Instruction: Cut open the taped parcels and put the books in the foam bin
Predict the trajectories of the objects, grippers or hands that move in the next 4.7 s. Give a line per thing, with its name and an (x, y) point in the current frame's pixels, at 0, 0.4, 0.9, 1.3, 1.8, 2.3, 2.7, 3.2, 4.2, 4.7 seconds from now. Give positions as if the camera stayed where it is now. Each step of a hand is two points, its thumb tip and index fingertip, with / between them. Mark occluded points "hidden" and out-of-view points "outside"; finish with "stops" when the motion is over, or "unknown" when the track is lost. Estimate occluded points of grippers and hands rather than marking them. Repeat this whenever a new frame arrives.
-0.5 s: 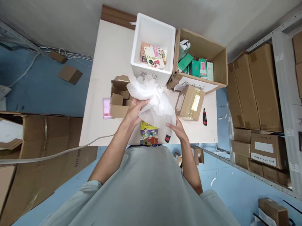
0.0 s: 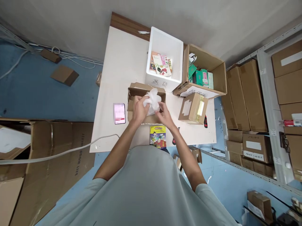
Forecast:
yellow and purple picture book: (158, 136) (158, 136) (159, 137) (155, 137) (171, 127) (185, 111) (181, 106) (185, 109) (179, 110) (176, 109)
white foam wrapping sheet: (152, 101) (143, 99) stops
left hand: (147, 104)/(149, 97) (144, 110)/(146, 107) (156, 140)/(156, 137) (157, 138)/(153, 139) (185, 130)/(177, 133) (207, 123)/(197, 123) (201, 123)/(198, 122) (201, 127)/(195, 120) (187, 122)/(186, 114) (186, 117)/(178, 105)
right hand: (154, 109)/(156, 101) (147, 108)/(149, 111) (172, 131)/(170, 132) (167, 139)/(165, 138) (189, 130)/(185, 128) (207, 125)/(205, 116) (192, 125)/(190, 119) (213, 126)/(203, 121) (202, 114)/(196, 114) (207, 113)/(198, 112)

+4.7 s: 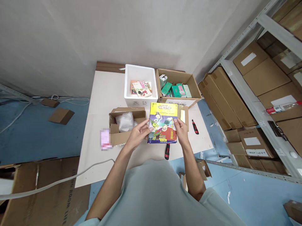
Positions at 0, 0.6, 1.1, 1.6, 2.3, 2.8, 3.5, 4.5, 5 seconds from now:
yellow and purple picture book: (163, 123) (150, 133) (140, 87) stops
white foam wrapping sheet: (126, 122) (126, 122) (126, 122) (126, 122) (167, 130) (226, 168) hidden hidden hidden
open cardboard box: (126, 126) (126, 126) (126, 126) (131, 127) (170, 139) (228, 178) (188, 164) stops
left hand: (155, 127)/(152, 118) (135, 132)/(135, 129) (117, 92)/(115, 85) (115, 129)/(118, 130) (149, 135)/(149, 132) (227, 175)/(217, 163) (211, 178)/(203, 173) (161, 139)/(159, 138) (167, 123)/(165, 121)
right hand: (174, 119)/(170, 120) (148, 145)/(149, 133) (147, 99)/(149, 96) (141, 125)/(143, 128) (194, 162)/(190, 151) (250, 216)/(244, 201) (215, 189)/(209, 186) (180, 130)/(177, 134) (178, 128)/(176, 132)

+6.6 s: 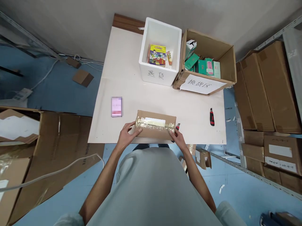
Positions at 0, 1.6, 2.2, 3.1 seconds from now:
taped cardboard parcel: (155, 126) (166, 128) (165, 122) (164, 121)
left hand: (141, 129)/(137, 122) (153, 124)/(150, 126) (153, 137)/(150, 133) (148, 125)/(147, 124)
right hand: (170, 131)/(168, 130) (184, 121)/(180, 122) (181, 132)/(178, 128) (183, 121)/(181, 118)

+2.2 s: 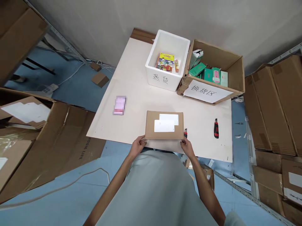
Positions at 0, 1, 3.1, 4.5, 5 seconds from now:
taped cardboard parcel: (164, 126) (163, 126) (171, 121) (160, 125) (167, 128)
left hand: (148, 140)/(147, 136) (144, 125)/(144, 126) (172, 137)/(166, 127) (143, 130)/(142, 133) (147, 129)/(147, 128)
right hand: (179, 139)/(177, 135) (181, 127)/(181, 124) (192, 127)/(188, 129) (173, 139)/(174, 126) (187, 128)/(186, 123)

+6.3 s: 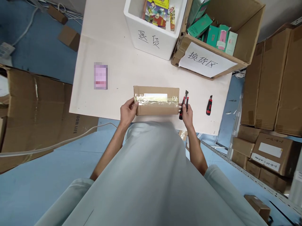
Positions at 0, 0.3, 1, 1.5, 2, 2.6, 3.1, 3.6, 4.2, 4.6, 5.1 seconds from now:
taped cardboard parcel: (156, 101) (165, 104) (170, 105) (168, 104) (169, 104) (169, 105) (152, 105) stops
red and black utility knife: (184, 105) (190, 110) (169, 109) (160, 106) (166, 106) (195, 110) (177, 111) (185, 113) (179, 110) (183, 112) (184, 113)
left hand: (139, 101)/(138, 98) (149, 105)/(147, 100) (154, 108)/(153, 102) (153, 107)/(153, 101) (153, 107)/(153, 101) (153, 105)/(153, 100) (136, 102)/(132, 99) stops
right hand: (184, 104)/(181, 105) (191, 108)/(187, 110) (171, 112)/(168, 104) (170, 109)/(158, 102) (172, 110)/(164, 104) (198, 112)/(193, 107) (185, 113)/(173, 108) (189, 115)/(185, 109) (188, 114)/(177, 107) (193, 119)/(180, 109) (185, 116)/(186, 116)

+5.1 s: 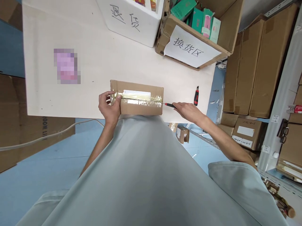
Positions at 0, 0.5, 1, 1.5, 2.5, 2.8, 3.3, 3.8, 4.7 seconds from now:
taped cardboard parcel: (137, 98) (137, 98) (137, 99) (128, 97) (158, 95) (157, 94) (157, 95) (158, 96) (154, 98)
red and black utility knife: (173, 105) (169, 103) (166, 108) (162, 100) (156, 111) (149, 111) (146, 109) (149, 115) (180, 99)
left hand: (119, 96)/(114, 93) (119, 96)/(114, 92) (118, 96)/(113, 93) (102, 96)/(101, 91) (146, 94)/(146, 86) (145, 95)/(146, 86) (144, 94)/(145, 87) (145, 95)/(145, 88) (143, 91)/(142, 81)
right hand: (174, 109)/(175, 109) (179, 105)/(171, 103) (167, 109)/(164, 105) (162, 101)/(158, 102) (157, 117)/(156, 104) (152, 117)/(148, 104) (152, 117)/(147, 103) (157, 127)/(150, 112) (178, 104)/(181, 96)

